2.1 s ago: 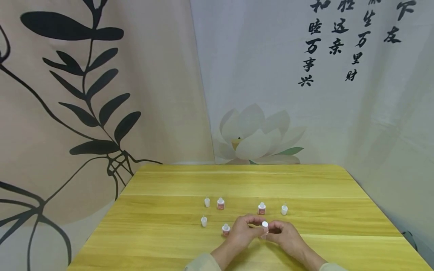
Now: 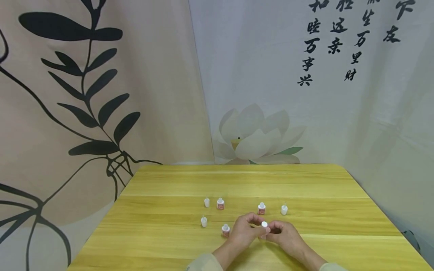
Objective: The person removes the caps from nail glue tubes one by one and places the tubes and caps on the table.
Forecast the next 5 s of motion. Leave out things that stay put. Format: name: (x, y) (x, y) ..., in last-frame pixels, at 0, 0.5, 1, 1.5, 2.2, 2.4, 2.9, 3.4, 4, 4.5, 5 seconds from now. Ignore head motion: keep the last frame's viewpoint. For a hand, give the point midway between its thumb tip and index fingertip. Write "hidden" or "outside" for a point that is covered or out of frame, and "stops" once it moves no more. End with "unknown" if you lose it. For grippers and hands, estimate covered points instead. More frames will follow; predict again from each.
white nail glue cap with brush: (264, 225) (264, 226) (265, 226) (265, 226) (264, 226) (265, 226) (264, 225) (265, 221) (263, 218) (261, 216) (260, 215)
left hand: (263, 226) (262, 226) (262, 226) (263, 226) (262, 225) (262, 225) (263, 226) (263, 223) (262, 219) (260, 217) (260, 216)

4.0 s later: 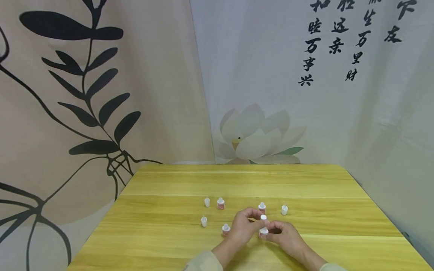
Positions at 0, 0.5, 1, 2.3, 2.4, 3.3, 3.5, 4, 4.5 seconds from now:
white nail glue cap with brush: (263, 218) (261, 216) (260, 215) (257, 213) (257, 213) (256, 209) stops
left hand: (262, 219) (261, 217) (260, 216) (255, 213) (255, 213) (254, 209) stops

